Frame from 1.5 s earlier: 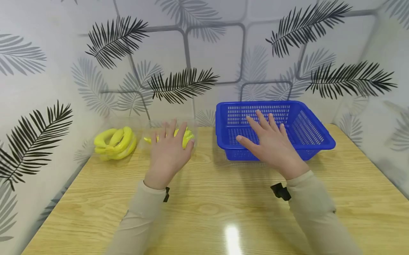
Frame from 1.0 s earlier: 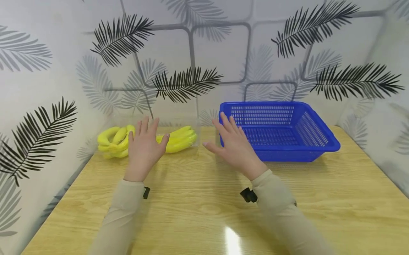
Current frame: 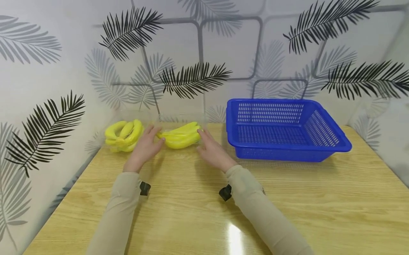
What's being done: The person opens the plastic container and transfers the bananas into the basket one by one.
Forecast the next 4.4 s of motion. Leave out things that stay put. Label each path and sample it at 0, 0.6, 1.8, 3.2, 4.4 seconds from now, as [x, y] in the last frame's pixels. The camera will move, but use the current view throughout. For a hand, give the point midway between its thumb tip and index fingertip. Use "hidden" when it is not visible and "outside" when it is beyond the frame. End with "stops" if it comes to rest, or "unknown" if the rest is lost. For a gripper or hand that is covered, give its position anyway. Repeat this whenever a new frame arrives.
clear plastic clamshell container: [181, 135] [184, 142] [184, 145] [186, 146] [188, 146]
yellow banana bunch: [181, 137] [184, 145] [185, 148] [189, 150] [189, 149]
left hand: [167, 133] [168, 142] stops
right hand: [199, 137] [205, 149] [200, 145] [203, 134] [209, 127]

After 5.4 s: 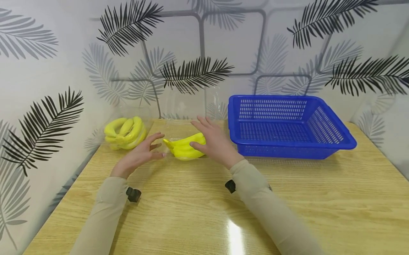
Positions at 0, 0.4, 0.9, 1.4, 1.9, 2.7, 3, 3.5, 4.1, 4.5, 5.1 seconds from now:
yellow banana bunch: [190, 147] [187, 149] [186, 148] [179, 148] [180, 147] [181, 138] [182, 136] [194, 124] [226, 118] [248, 114] [269, 122]
right hand: [193, 132] [188, 143] [187, 147] [181, 146] [180, 147] [181, 137] [182, 136] [192, 125] [221, 120] [241, 117] [260, 124]

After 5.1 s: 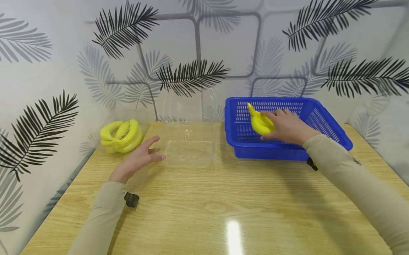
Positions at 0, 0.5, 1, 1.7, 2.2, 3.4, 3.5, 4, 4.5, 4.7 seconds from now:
yellow banana bunch: [265, 124] [269, 130] [270, 135] [272, 135] [277, 135] stops
clear plastic clamshell container: [121, 134] [121, 134] [121, 134] [121, 134] [121, 134] [121, 134] [121, 135] [122, 138] [122, 146] [123, 147]
pair of yellow bananas: [128, 132] [128, 132] [128, 132] [128, 132] [128, 132] [128, 132] [128, 132] [130, 135] [131, 143] [132, 144]
pair of yellow bananas: [107, 137] [107, 137] [107, 137] [107, 137] [107, 137] [107, 137] [108, 136] [108, 139] [108, 148] [108, 148]
right hand: [257, 126] [262, 131] [266, 135] [264, 131] [253, 118] [193, 131] [194, 132] [194, 134] [188, 142] [181, 144]

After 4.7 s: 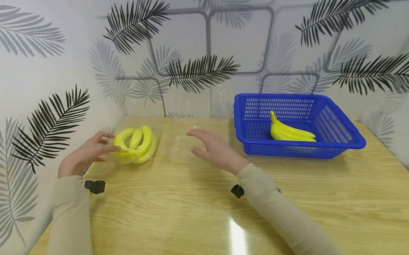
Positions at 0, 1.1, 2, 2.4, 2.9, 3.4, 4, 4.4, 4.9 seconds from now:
clear plastic clamshell container: [134, 142] [135, 142] [151, 123] [171, 124] [201, 131] [219, 135] [248, 154] [268, 185] [274, 194]
pair of yellow bananas: [142, 140] [142, 139] [160, 119] [181, 119] [212, 126] [234, 131] [266, 151] [293, 181] [294, 191]
pair of yellow bananas: [120, 143] [120, 144] [135, 125] [156, 126] [187, 133] [207, 137] [237, 162] [261, 192] [266, 199]
left hand: [126, 140] [122, 139] [135, 120] [152, 121] [179, 126] [195, 132] [217, 147] [235, 162] [244, 174]
right hand: [191, 140] [153, 152] [176, 121] [197, 118] [228, 121] [250, 125] [278, 142] [296, 167] [298, 181]

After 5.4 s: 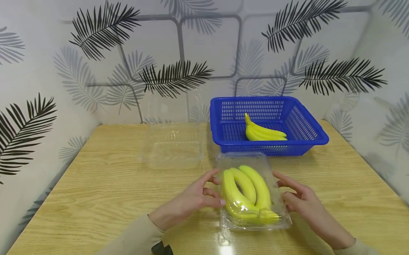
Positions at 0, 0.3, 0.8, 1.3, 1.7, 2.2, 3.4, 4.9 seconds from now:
clear plastic clamshell container: [251, 193] [251, 193] [251, 193] [250, 192] [251, 192] [252, 201] [251, 198] [245, 188]
pair of yellow bananas: [233, 197] [235, 199] [235, 199] [235, 199] [235, 199] [235, 199] [235, 199] [227, 189]
right hand: [272, 179] [273, 178] [245, 208] [245, 202] [244, 200] [253, 198] [343, 188] [317, 186]

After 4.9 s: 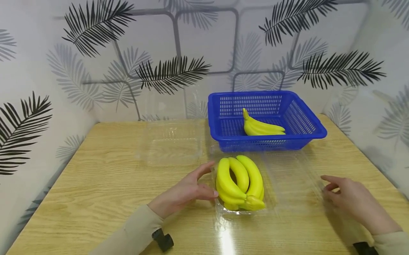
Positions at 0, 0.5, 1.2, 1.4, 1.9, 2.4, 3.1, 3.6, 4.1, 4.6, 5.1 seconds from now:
pair of yellow bananas: [249, 176] [249, 176] [245, 174] [244, 173] [243, 174] [244, 167] [251, 162] [255, 162] [261, 155] [258, 130] [246, 108]
right hand: [316, 180] [289, 161] [236, 164] [233, 166] [235, 165] [238, 159] [245, 154] [247, 154] [252, 149] [251, 128] [241, 112]

